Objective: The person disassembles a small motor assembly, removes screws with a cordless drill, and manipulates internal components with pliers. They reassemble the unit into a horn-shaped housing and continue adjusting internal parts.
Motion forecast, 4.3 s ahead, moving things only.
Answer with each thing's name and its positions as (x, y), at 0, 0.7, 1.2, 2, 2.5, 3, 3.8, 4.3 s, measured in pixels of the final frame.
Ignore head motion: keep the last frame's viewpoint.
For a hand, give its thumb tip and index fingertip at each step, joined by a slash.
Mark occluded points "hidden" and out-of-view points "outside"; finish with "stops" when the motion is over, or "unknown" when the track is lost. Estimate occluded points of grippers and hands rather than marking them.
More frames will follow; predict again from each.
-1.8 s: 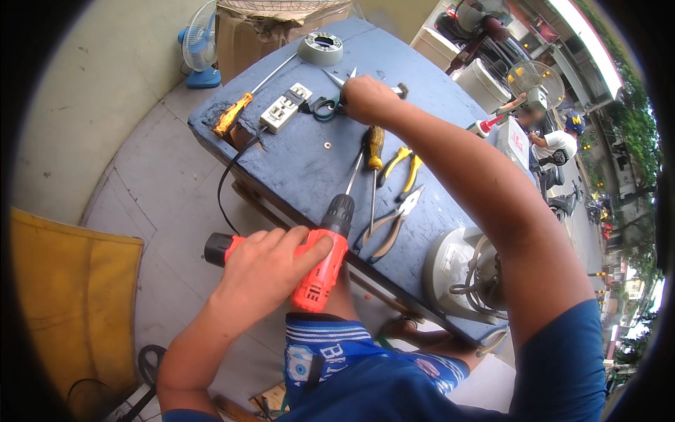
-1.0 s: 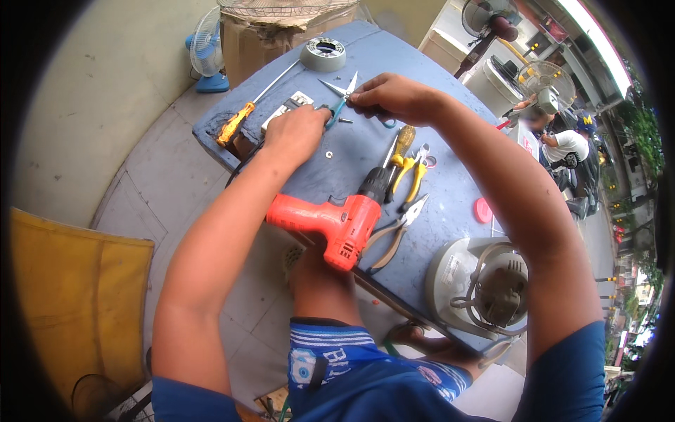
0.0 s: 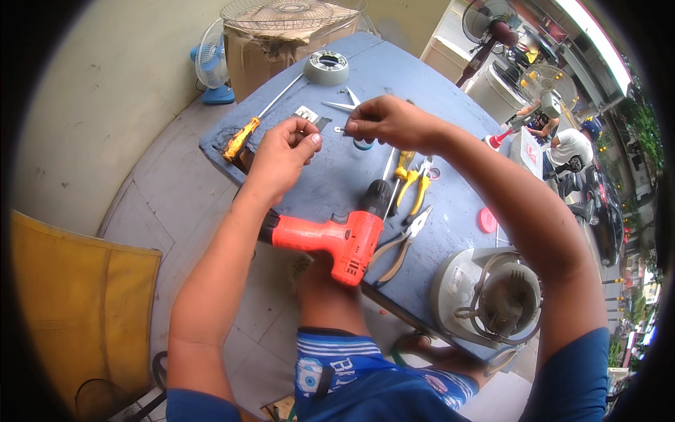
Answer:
orange cordless drill: (354, 241) (354, 241) (354, 241) (354, 241) (354, 241) (354, 241) (354, 241) (332, 224)
small dark screw: (344, 131) (391, 174) (426, 289) (441, 284) (492, 302) hidden hidden hidden
small metal washer: (317, 134) (386, 172) (423, 287) (438, 282) hidden hidden hidden hidden
left hand: (323, 140)/(322, 137) (381, 179)/(380, 162) (418, 296)/(421, 277) (437, 285)/(437, 275) (488, 306)/(488, 296) (497, 295)/(496, 285) (458, 274)/(466, 244) (314, 242)/(335, 192)
right hand: (344, 128)/(348, 134) (401, 178)/(406, 177) (463, 335)/(472, 316) (484, 324)/(528, 264) (483, 323)/(530, 266) (482, 323)/(524, 270) (483, 327)/(514, 284) (476, 325)/(504, 284)

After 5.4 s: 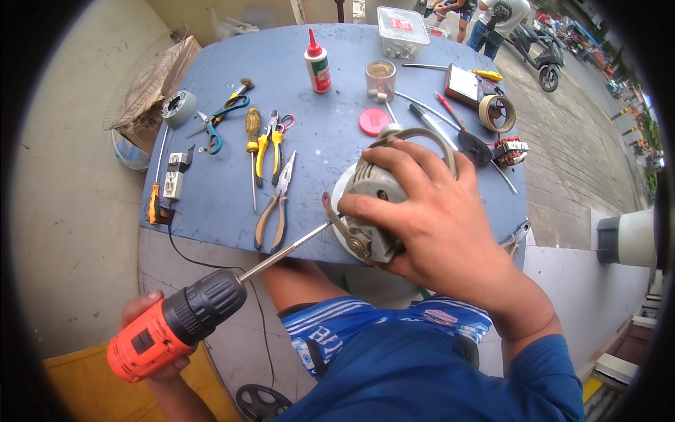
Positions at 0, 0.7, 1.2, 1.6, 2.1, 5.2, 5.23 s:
orange cordless drill: (163, 329) (162, 342) (149, 334) (220, 232) (223, 212) stops
gray fan motor assembly with base: (378, 203) (377, 204) (377, 201) (394, 204) (395, 203) (415, 196) (418, 195)
left hand: (189, 347)/(149, 292) (165, 325)/(144, 300) (173, 376)/(139, 297) (212, 259)/(206, 215) (244, 239)/(223, 197) (207, 127)/(208, 122) (213, 126)/(213, 120)
right hand: (387, 243)/(350, 203) (384, 239)/(367, 169) (379, 241)/(367, 168) (415, 271)/(447, 133) (413, 272)/(440, 138) (429, 248)/(443, 196) (431, 247)/(444, 195)

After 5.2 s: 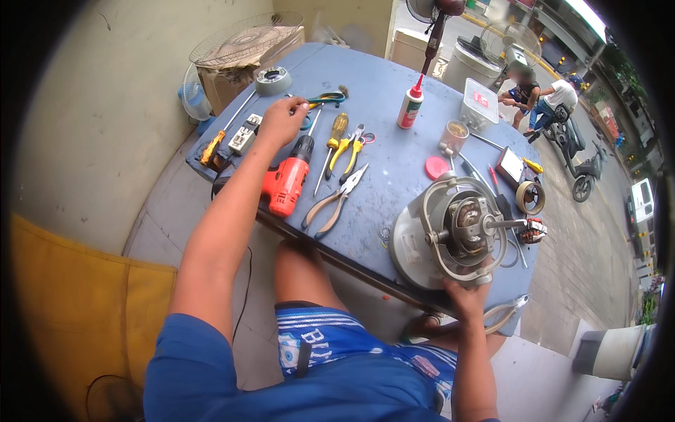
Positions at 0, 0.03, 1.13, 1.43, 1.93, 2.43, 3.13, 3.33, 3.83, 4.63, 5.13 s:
gray fan motor assembly with base: (451, 232) (453, 233) (464, 232) (464, 232) (461, 226) (446, 238) (443, 238) (446, 240) (456, 220) (464, 223) (462, 222)
short metal bolt: hidden hidden hidden hidden hidden hidden (410, 229) (410, 233) (389, 211) (404, 228) hidden
left hand: (300, 106)/(300, 102) (302, 108)/(303, 104) (266, 108)/(268, 105) (283, 122)/(281, 116) (276, 116)/(274, 108) (385, 207)/(388, 194) (414, 222)/(415, 216) (420, 218)/(419, 210) (404, 194)/(405, 187) (415, 220)/(416, 215) (422, 214)/(422, 205)
right hand: (447, 279)/(471, 242) (449, 279)/(471, 241) (453, 307)/(471, 296) (465, 315)/(486, 305) (453, 264)/(496, 245) (486, 242)/(501, 222) (497, 230)/(509, 197) (498, 232)/(506, 199) (495, 226)/(504, 212) (477, 256)/(504, 225) (476, 240)/(503, 209)

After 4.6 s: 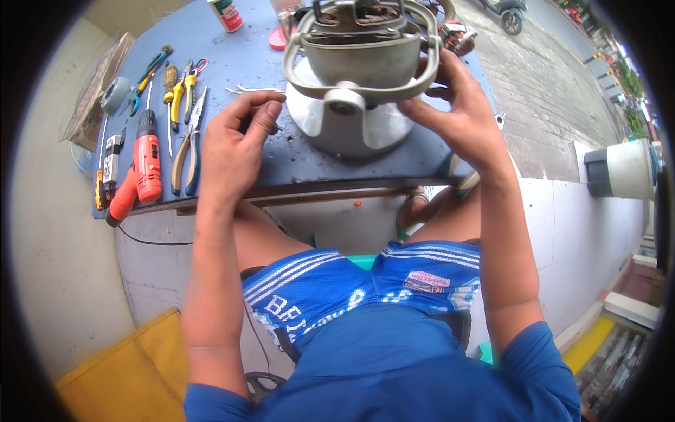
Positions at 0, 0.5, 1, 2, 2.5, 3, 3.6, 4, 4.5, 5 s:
left hand: (282, 109)/(285, 103) (297, 98)/(290, 89) (291, 107)/(283, 91) (338, 94)/(333, 86) (305, 110)/(324, 87) (308, 115)/(335, 90) (323, 104)/(351, 80) (327, 101)/(350, 78) (336, 103)/(355, 83) (316, 111)/(354, 76)
right hand: (399, 102)/(419, 50) (384, 82)/(398, 29) (387, 76)/(404, 37) (384, 109)/(385, 95) (376, 103)/(382, 88) (391, 92)/(399, 79) (402, 102)/(408, 79) (390, 99)/(397, 81) stops

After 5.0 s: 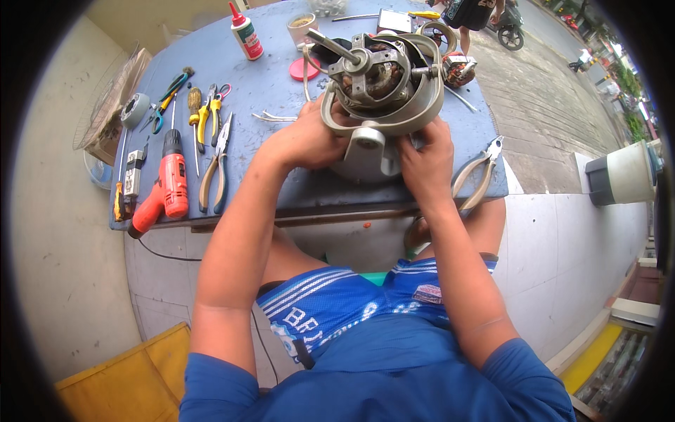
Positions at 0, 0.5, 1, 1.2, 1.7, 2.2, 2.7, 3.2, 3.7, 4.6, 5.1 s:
gray fan motor assembly with base: (378, 97) (378, 100) (371, 101) (368, 99) (362, 97) (359, 97) (356, 100) (356, 103) (351, 101) (339, 96) (333, 93)
left hand: (333, 140)/(367, 108) (352, 132)/(370, 113) (350, 128)/(361, 109) (351, 127)/(362, 108) (346, 131)/(359, 111) (340, 134)/(351, 108) (328, 137)/(345, 108) (345, 128)/(335, 92) (352, 119)/(344, 86) (326, 118)/(321, 86) (328, 114)/(331, 89)
right hand: (398, 128)/(402, 115) (403, 132)/(399, 116) (384, 124)/(386, 110) (380, 123)/(383, 106) (376, 121)/(379, 104) (378, 121)/(380, 107) (380, 119)/(384, 104) (375, 119)/(382, 110) (373, 124)/(378, 110) (378, 123)/(374, 98) (378, 122)/(370, 96)

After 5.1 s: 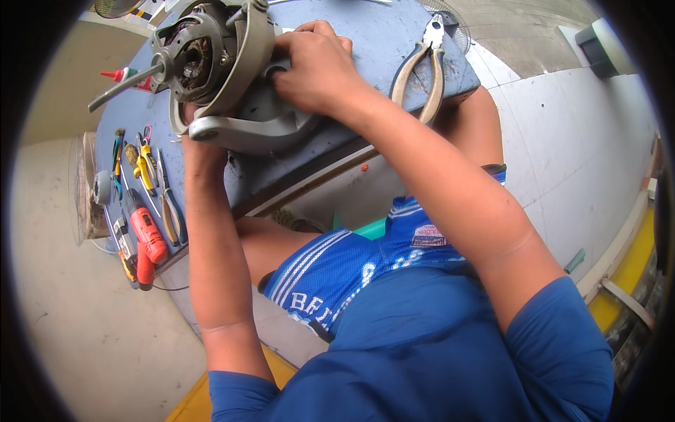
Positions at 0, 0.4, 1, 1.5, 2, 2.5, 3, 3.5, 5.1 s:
gray fan motor assembly with base: (224, 76) (224, 77) (225, 77) (226, 78) (225, 80) (244, 71) (254, 55) (221, 65) (265, 65)
left hand: (236, 96)/(226, 72) (229, 99)/(226, 76) (231, 98)/(226, 78) (229, 104)/(231, 81) (234, 99)/(233, 75) (243, 105)/(229, 80) (290, 128)/(253, 106) (296, 91)/(241, 80) (95, 196)/(94, 193)
right hand: (280, 75)/(261, 54) (275, 76)/(259, 58) (266, 77)/(263, 52) (273, 77)/(265, 56) (274, 78)/(264, 59) (296, 94)/(272, 74) (330, 128)/(295, 97) (282, 155)/(265, 103) (287, 164)/(282, 121)

